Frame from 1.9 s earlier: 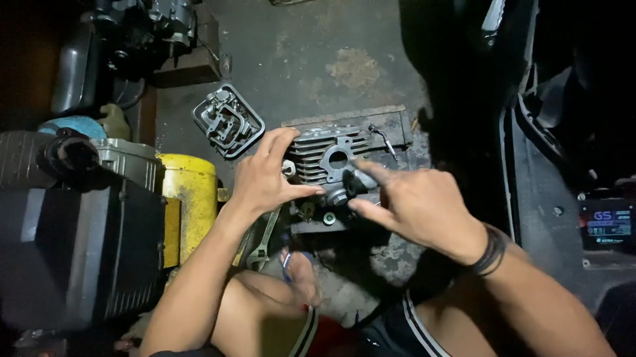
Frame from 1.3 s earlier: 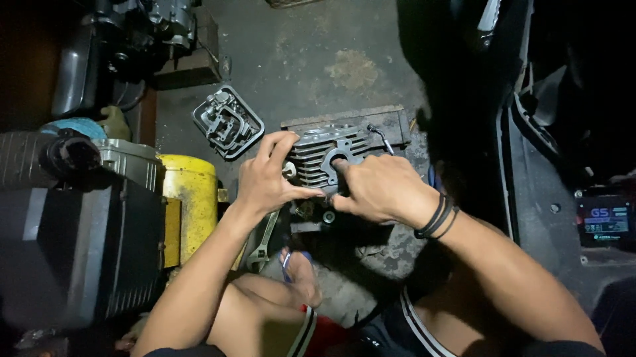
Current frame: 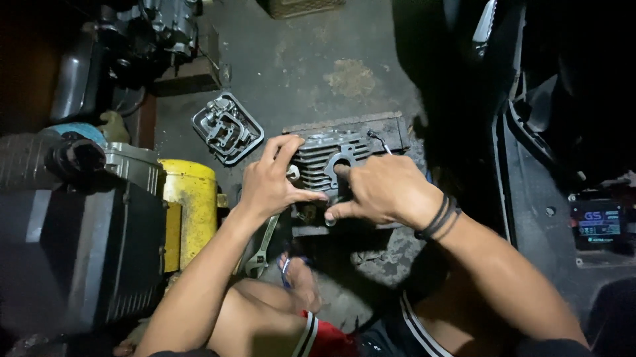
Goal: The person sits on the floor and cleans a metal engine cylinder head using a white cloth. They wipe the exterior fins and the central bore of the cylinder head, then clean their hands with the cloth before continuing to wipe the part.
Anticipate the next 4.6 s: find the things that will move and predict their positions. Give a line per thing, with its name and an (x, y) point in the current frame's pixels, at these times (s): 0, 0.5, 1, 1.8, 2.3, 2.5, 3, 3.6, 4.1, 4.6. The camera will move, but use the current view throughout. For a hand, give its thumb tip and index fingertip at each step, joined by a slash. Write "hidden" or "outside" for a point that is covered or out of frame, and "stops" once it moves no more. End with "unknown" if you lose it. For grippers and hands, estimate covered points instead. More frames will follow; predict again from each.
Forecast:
right hand: (322, 216)/(340, 173) (326, 207)/(337, 167) (321, 200)/(341, 165) (321, 206)/(341, 170) (320, 202)/(346, 165) (320, 205)/(348, 168) (317, 207)/(343, 169) (311, 209)/(344, 173) (308, 212)/(344, 178) (306, 200)/(344, 172)

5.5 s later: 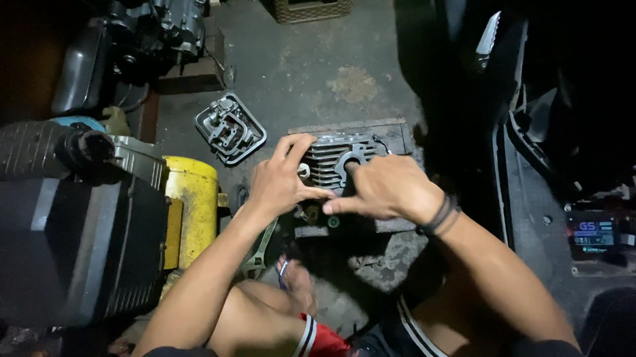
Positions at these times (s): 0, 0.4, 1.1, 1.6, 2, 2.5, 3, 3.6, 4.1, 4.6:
left hand: (332, 198)/(315, 141) (331, 199)/(316, 140) (333, 196)/(317, 140) (332, 197)/(316, 141) (334, 196)/(317, 141) (333, 197)/(316, 141) (333, 198)/(316, 140) (332, 197)/(315, 140) (331, 196)/(314, 138) (337, 196)/(328, 137)
right hand: (319, 207)/(352, 174) (323, 213)/(351, 174) (324, 202)/(351, 171) (332, 195)/(356, 176) (328, 194)/(353, 174) (330, 199)/(350, 171) (329, 203)/(347, 169) (324, 204)/(347, 172) (326, 192)/(350, 168) (329, 199)/(351, 174)

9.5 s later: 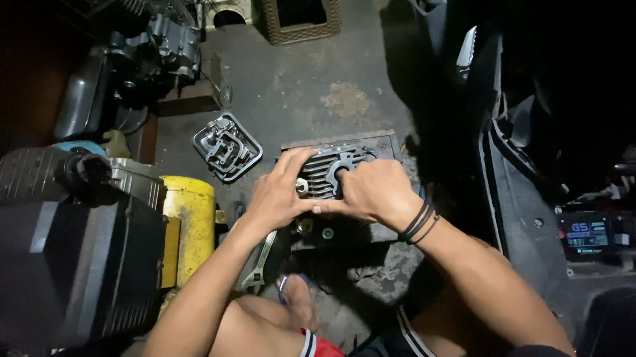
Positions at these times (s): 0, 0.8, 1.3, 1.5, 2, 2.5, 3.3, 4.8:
white cloth: (302, 185) (303, 186) (303, 184) (301, 183) (300, 180) (293, 177) (330, 175) (399, 177)
left hand: (324, 209)/(316, 152) (326, 208)/(317, 152) (328, 208)/(320, 152) (326, 206)/(316, 150) (330, 202)/(314, 145) (323, 195)/(312, 140) (329, 181)/(322, 182) (394, 190)/(410, 188)
right hand: (312, 206)/(346, 181) (317, 214)/(345, 179) (316, 208)/(348, 179) (322, 209)/(354, 185) (489, 148)/(379, 151) (499, 145)/(401, 113) (479, 156)/(398, 114) (446, 213)/(367, 153)

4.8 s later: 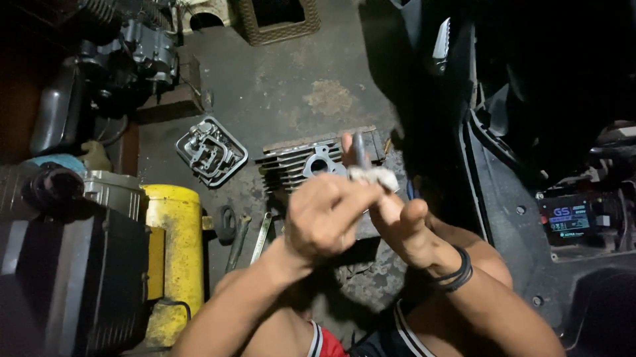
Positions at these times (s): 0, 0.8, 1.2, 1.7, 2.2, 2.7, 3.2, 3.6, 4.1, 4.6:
white cloth: (372, 178) (363, 183) (374, 181) (381, 188) (382, 192) (375, 189) (360, 178) (356, 176) (343, 207) (351, 200)
left hand: (367, 192)/(383, 188) (363, 200)/(367, 190) (377, 195)/(378, 190) (393, 205)/(381, 197) (383, 204)/(388, 201) (375, 200)/(379, 200) (347, 184)/(356, 183) (340, 175)/(357, 175) (342, 197)/(359, 190) (356, 205)/(374, 203)
right hand: (415, 214)/(339, 155) (342, 256)/(338, 155) (347, 221)/(345, 159) (354, 210)/(347, 158) (348, 202)/(343, 157) (343, 205)/(329, 163) (374, 199)/(339, 166) (366, 200)/(340, 168) (364, 203)/(353, 193) (363, 211)/(340, 169)

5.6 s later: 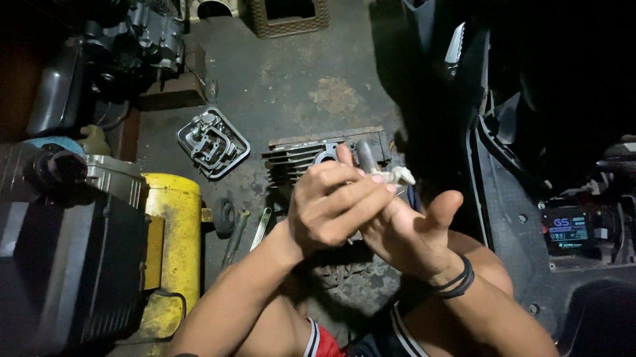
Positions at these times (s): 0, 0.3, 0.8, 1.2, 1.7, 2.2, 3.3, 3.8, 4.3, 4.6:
white cloth: (392, 178) (377, 173) (367, 161) (361, 163) (363, 169) (344, 188) (372, 196) (371, 190) (312, 163) (337, 171)
left hand: (385, 196)/(390, 193) (366, 187)/(376, 180) (359, 183)/(366, 174) (346, 193)/(358, 181) (359, 185)/(365, 178) (327, 174)/(332, 155) (369, 198)/(370, 179) (364, 191)/(365, 179) (311, 168)/(306, 159) (341, 168)/(338, 154)
right hand: (458, 200)/(343, 164) (473, 194)/(341, 181) (439, 215)/(333, 176) (390, 224)/(327, 174) (403, 215)/(332, 168) (436, 191)/(358, 162) (393, 231)/(380, 140) (390, 239)/(376, 151) (356, 191)/(349, 154) (356, 185)/(350, 165)

